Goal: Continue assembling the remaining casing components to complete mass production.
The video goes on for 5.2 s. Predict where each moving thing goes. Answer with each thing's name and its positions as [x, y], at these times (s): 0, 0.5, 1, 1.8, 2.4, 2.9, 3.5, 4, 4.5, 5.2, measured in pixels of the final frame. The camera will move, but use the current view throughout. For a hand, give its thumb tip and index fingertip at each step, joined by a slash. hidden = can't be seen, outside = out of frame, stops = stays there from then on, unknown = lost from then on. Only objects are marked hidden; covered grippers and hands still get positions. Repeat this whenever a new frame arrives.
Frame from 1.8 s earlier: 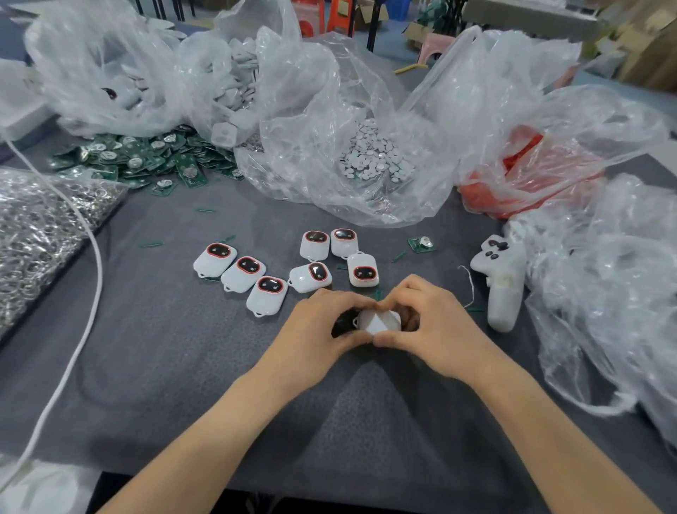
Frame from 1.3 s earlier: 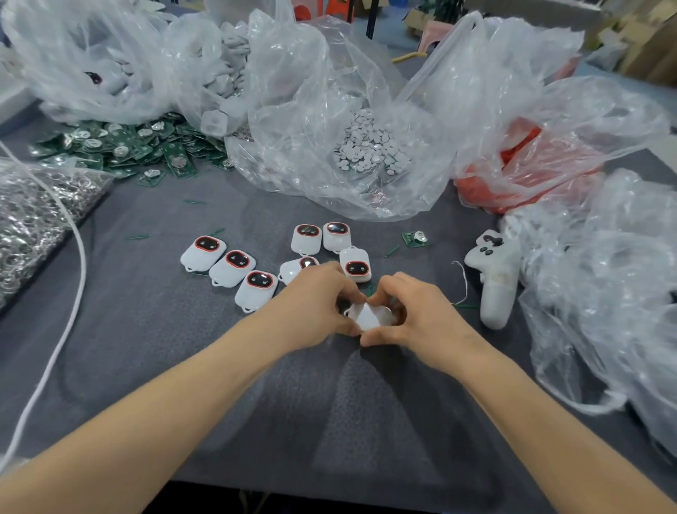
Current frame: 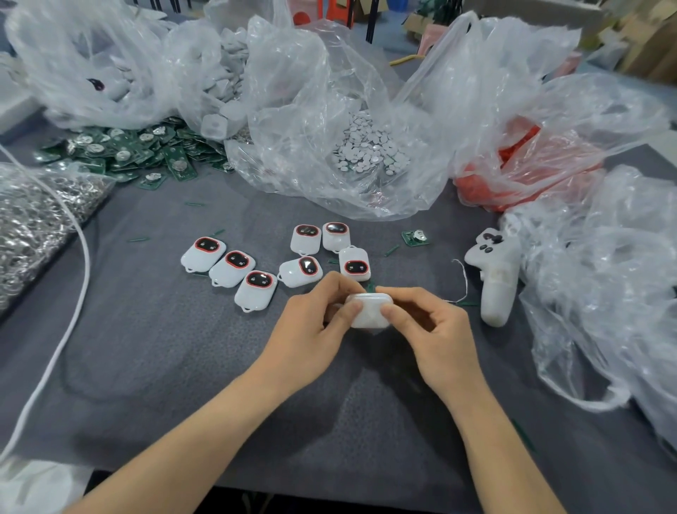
white key fob with red-rimmed black face: [369, 311] [376, 312] [376, 311] [379, 315] [370, 311] [367, 313] [368, 298] [370, 293] [369, 300] [374, 311]
left hand: [355, 302]/[363, 299] [371, 307]/[380, 302] [371, 314]/[379, 308] [373, 309]/[376, 298] [374, 312]/[370, 310] [369, 307]/[369, 310] [367, 303]/[372, 290] [365, 308]/[367, 271] [367, 311]/[375, 287] [370, 318]/[367, 309]
right hand: [380, 309]/[375, 294] [387, 304]/[381, 295] [377, 312]/[375, 305] [383, 308]/[376, 303] [381, 305]/[376, 293] [375, 314]/[373, 301] [375, 308]/[377, 290] [380, 299]/[386, 274] [383, 311]/[376, 307] [376, 308]/[383, 321]

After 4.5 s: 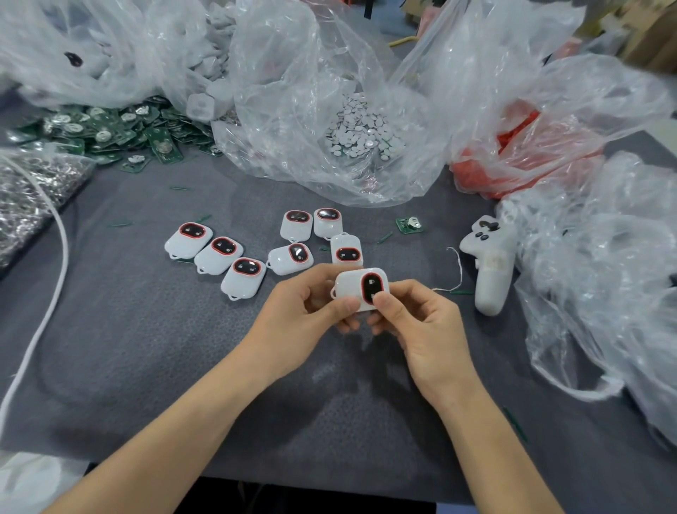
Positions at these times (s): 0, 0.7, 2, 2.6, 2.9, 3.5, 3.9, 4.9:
white key fob with red-rimmed black face: [361, 288] [366, 299] [365, 299] [365, 299] [366, 300] [357, 326] [355, 340] [353, 336]
left hand: [358, 300]/[367, 274] [361, 306]/[359, 298] [353, 294]/[360, 291] [359, 291]/[366, 270] [349, 300]/[365, 280] [359, 307]/[359, 307] [357, 317]/[343, 323] [353, 324]/[344, 321]
right hand: [376, 299]/[368, 295] [368, 296]/[376, 310] [361, 300]/[367, 292] [358, 305]/[372, 305] [362, 294]/[373, 267] [362, 310]/[364, 312] [367, 327]/[377, 331] [363, 328]/[360, 345]

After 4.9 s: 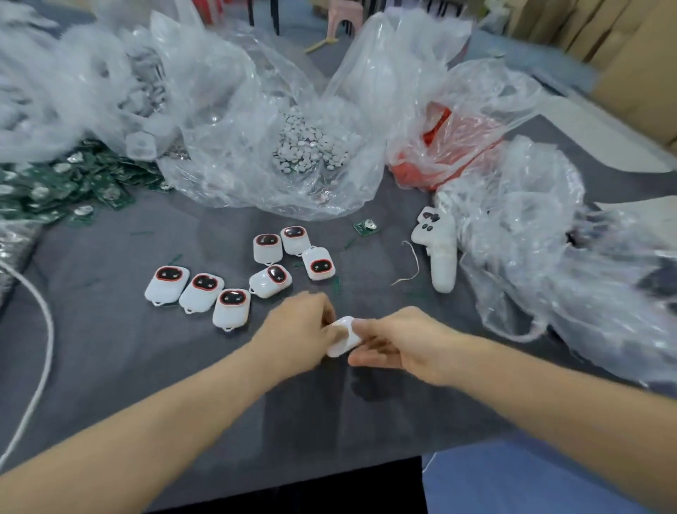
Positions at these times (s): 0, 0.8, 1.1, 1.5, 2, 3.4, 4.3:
white key fob with red-rimmed black face: [343, 336] [317, 281] [324, 278] [321, 280] [319, 266] [339, 294] [327, 300]
left hand: [340, 326]/[332, 325] [308, 295]/[318, 281] [338, 300]/[351, 290] [330, 299]/[336, 281] [344, 295]/[353, 273] [334, 279]/[342, 276] [321, 313]/[330, 300]
right hand: [350, 328]/[350, 342] [329, 293]/[330, 280] [329, 291]/[336, 278] [336, 291]/[341, 272] [331, 287]/[335, 275] [346, 284]/[340, 279] [332, 302]/[320, 290]

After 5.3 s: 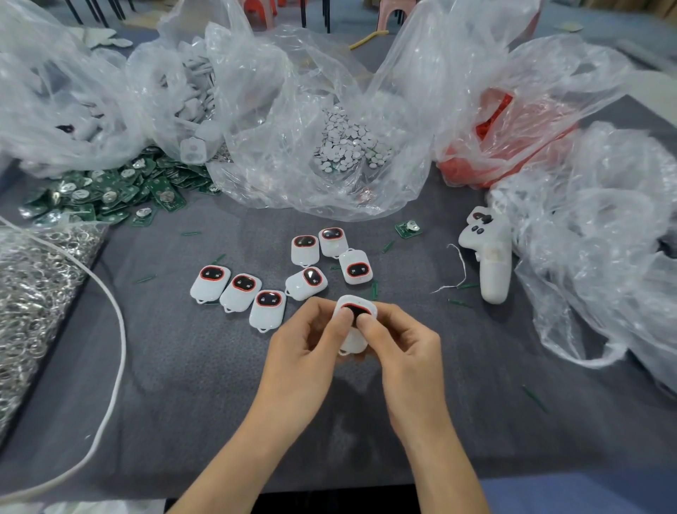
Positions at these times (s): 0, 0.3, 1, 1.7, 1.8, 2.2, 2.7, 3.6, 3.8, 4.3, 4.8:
white key fob with red-rimmed black face: [353, 322] [348, 326] [338, 338] [342, 336] [340, 333] [336, 333] [328, 328] [329, 328] [328, 332] [330, 328] [349, 316]
left hand: [350, 310]/[359, 321] [353, 307]/[347, 333] [348, 303]/[347, 341] [357, 335]/[358, 330] [352, 327]/[351, 307] [346, 331]/[340, 328] [333, 329]/[336, 319] [322, 330]/[334, 318] [321, 335]/[330, 332] [328, 338]/[338, 316] [335, 323]/[340, 315]
right hand: [357, 319]/[343, 309] [357, 322]/[339, 311] [332, 326]/[350, 365] [362, 326]/[359, 328] [358, 329]/[354, 328] [348, 327]/[343, 324] [343, 330]/[341, 326] [338, 331]/[332, 316] [339, 336]/[333, 328] [339, 330]/[335, 324] [356, 316]/[344, 309]

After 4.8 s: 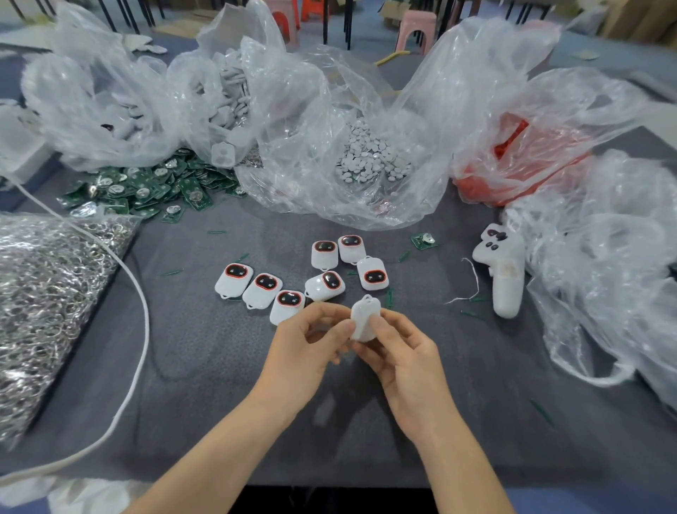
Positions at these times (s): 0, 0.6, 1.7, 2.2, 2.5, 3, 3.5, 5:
white key fob with red-rimmed black face: [365, 319] [352, 317] [354, 308] [355, 291] [340, 292] stops
left hand: [351, 324]/[357, 317] [347, 323]/[354, 309] [350, 308]/[354, 301] [356, 302]/[364, 288] [358, 327]/[365, 289] [367, 324]/[360, 290] [367, 324]/[359, 291] [366, 323]/[357, 298]
right hand: [372, 319]/[361, 312] [359, 315]/[355, 303] [354, 316]/[355, 292] [374, 301]/[384, 262] [414, 301]/[418, 271] [452, 175]/[444, 164] [517, 141]/[509, 132] [642, 237]/[645, 239]

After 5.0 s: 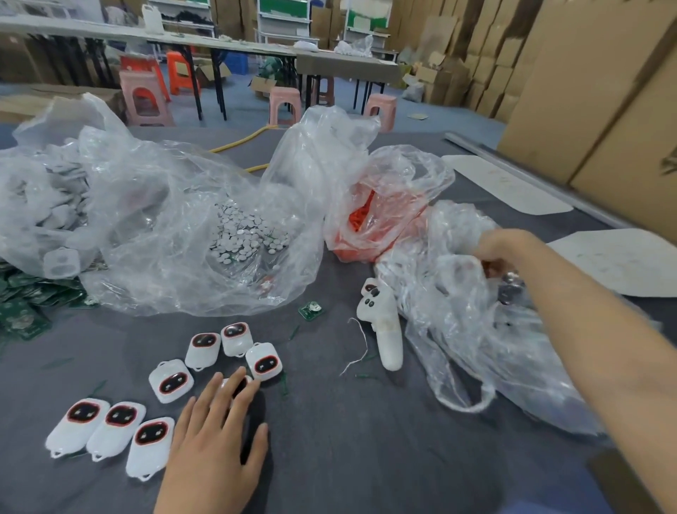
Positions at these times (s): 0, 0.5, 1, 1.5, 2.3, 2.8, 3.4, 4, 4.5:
white key fob with red-rimmed black face: [237, 386] [237, 386] [237, 386] [237, 386] [237, 386] [237, 386] [237, 386] [238, 393] [253, 374]
white front casing shell with cutouts: hidden hidden hidden [508, 234] [310, 440] [302, 431] [282, 418] [291, 441] [291, 441]
small red plastic insert: hidden hidden hidden [519, 240] [341, 430] [316, 423] [348, 390] stops
left hand: [261, 427]/[251, 396] [264, 427]/[255, 395] [265, 415]/[254, 394] [261, 426]/[253, 374] [338, 439]/[348, 410] [320, 431]/[326, 396] [299, 451]/[345, 382] [225, 389]/[232, 372] [252, 383]/[257, 361]
right hand: [477, 267]/[478, 269] [446, 247]/[444, 250] [441, 252]/[444, 254] [507, 237]/[503, 245] [338, 428]/[308, 383] [316, 418]/[305, 390] [342, 405]/[342, 384] [338, 409]/[341, 385] [344, 408]/[346, 386]

